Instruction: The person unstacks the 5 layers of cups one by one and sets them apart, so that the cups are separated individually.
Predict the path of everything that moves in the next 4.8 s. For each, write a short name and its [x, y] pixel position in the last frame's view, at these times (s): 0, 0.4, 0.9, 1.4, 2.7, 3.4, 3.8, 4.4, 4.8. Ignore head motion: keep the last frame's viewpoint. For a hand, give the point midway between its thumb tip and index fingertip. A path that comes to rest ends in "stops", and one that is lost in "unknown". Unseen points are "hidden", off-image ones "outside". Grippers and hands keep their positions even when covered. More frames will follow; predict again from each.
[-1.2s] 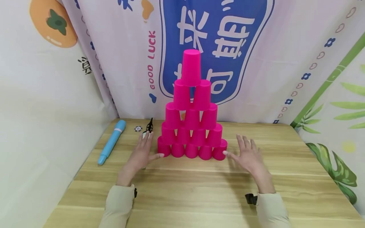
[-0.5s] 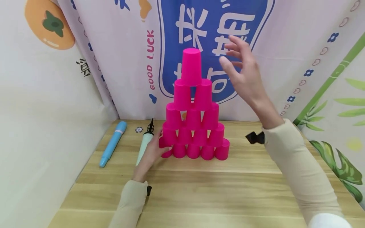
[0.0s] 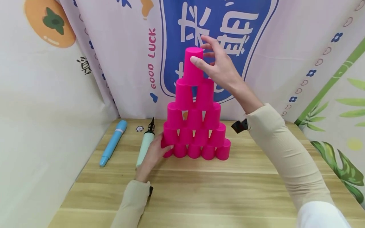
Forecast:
pink plastic cup: [193, 67] [194, 66] [198, 62] [216, 58] [249, 86] [256, 109] [252, 118] [249, 127] [249, 129]
right hand: [192, 49] [189, 54] [194, 52] [213, 47] [249, 77] [254, 103] [250, 113] [248, 122] [249, 124]

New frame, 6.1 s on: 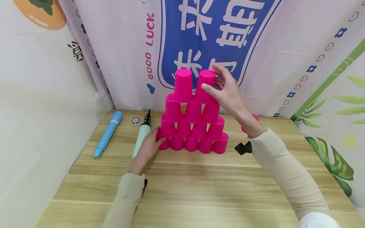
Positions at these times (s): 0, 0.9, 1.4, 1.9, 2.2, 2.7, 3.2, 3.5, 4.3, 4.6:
pink plastic cup: [205, 87] [208, 86] [219, 84] [230, 84] [240, 88] [251, 95] [257, 103] [261, 108] [269, 113] [271, 115]
right hand: [203, 77] [206, 79] [217, 78] [230, 77] [238, 81] [249, 89] [254, 97] [260, 101] [268, 107] [270, 109]

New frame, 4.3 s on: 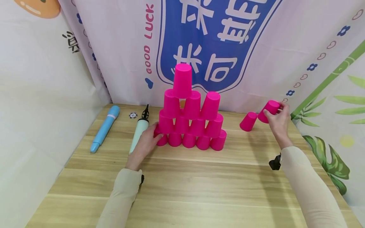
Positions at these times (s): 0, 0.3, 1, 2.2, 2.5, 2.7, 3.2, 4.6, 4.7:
pink plastic cup: [269, 111] [270, 113] [268, 121] [264, 124] [269, 124] stops
right hand: [267, 105] [269, 107] [266, 116] [264, 120] [270, 111] [267, 96] [220, 71] [177, 79] [178, 78]

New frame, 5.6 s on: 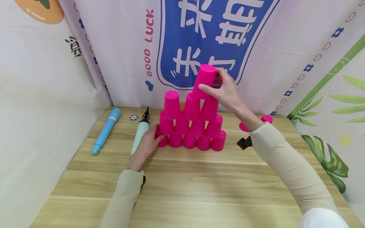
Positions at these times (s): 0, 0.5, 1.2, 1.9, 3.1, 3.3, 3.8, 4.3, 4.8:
pink plastic cup: [204, 82] [215, 81] [230, 84] [242, 90] [253, 105] [254, 107] [257, 112] [259, 115] [259, 120]
right hand: [200, 79] [211, 79] [226, 81] [238, 87] [250, 102] [252, 104] [254, 109] [256, 112] [257, 117]

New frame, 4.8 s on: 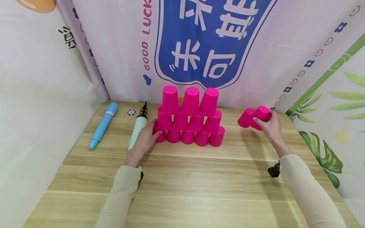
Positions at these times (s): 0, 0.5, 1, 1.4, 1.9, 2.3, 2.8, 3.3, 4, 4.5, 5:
pink plastic cup: [259, 117] [259, 122] [257, 126] [257, 128] [259, 130] stops
pink plastic cup: [209, 102] [209, 102] [209, 102] [209, 102] [209, 102] [209, 102] [209, 102] [208, 102] [231, 100] [251, 103] [265, 111]
right hand: [256, 114] [254, 118] [253, 122] [253, 125] [257, 115] [227, 93] [207, 97] [206, 98] [229, 95] [250, 99] [264, 106]

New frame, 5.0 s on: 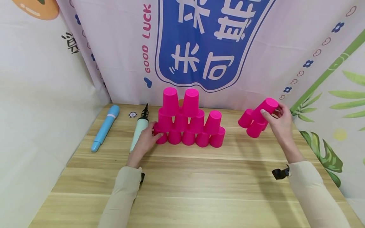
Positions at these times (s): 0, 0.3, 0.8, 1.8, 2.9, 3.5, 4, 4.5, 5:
pink plastic cup: [265, 111] [272, 113] [278, 117] [272, 131] stops
right hand: [263, 106] [270, 109] [278, 113] [272, 126] [277, 118] [225, 95] [191, 95] [187, 97] [191, 98]

